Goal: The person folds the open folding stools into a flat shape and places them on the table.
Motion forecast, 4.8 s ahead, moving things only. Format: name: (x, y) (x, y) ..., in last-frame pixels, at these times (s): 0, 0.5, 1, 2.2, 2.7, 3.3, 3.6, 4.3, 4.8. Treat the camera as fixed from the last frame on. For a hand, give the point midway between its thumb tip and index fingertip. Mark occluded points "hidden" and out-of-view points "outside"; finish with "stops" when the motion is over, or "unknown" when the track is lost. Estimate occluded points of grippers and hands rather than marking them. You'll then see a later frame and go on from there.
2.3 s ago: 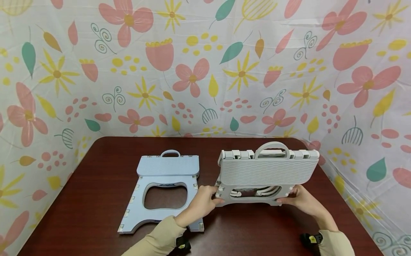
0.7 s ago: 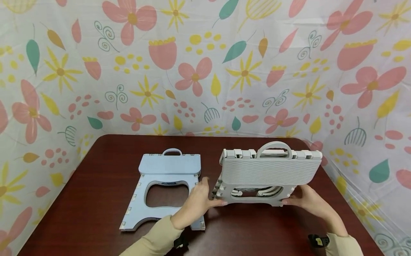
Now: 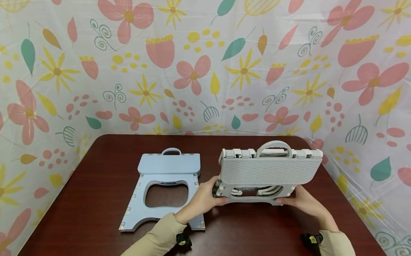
left hand: (233, 187) (233, 190) (233, 190) (234, 192) (231, 194) (233, 194) (233, 195) stops

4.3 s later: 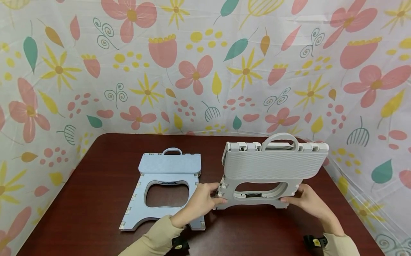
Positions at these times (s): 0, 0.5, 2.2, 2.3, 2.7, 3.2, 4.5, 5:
light gray folding stool: (267, 175) (263, 171) (256, 168) (255, 168) (254, 168) (253, 167) (250, 167) (249, 168)

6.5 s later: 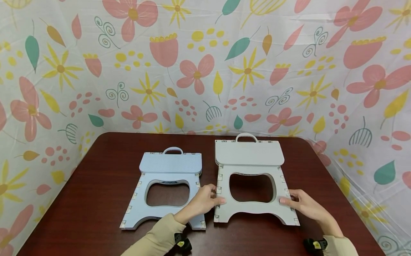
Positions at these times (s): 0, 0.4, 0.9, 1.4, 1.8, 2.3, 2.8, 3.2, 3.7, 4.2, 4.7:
left hand: (229, 196) (228, 196) (229, 196) (229, 197) (230, 198) (231, 200) (231, 202) (231, 203) (230, 205) stops

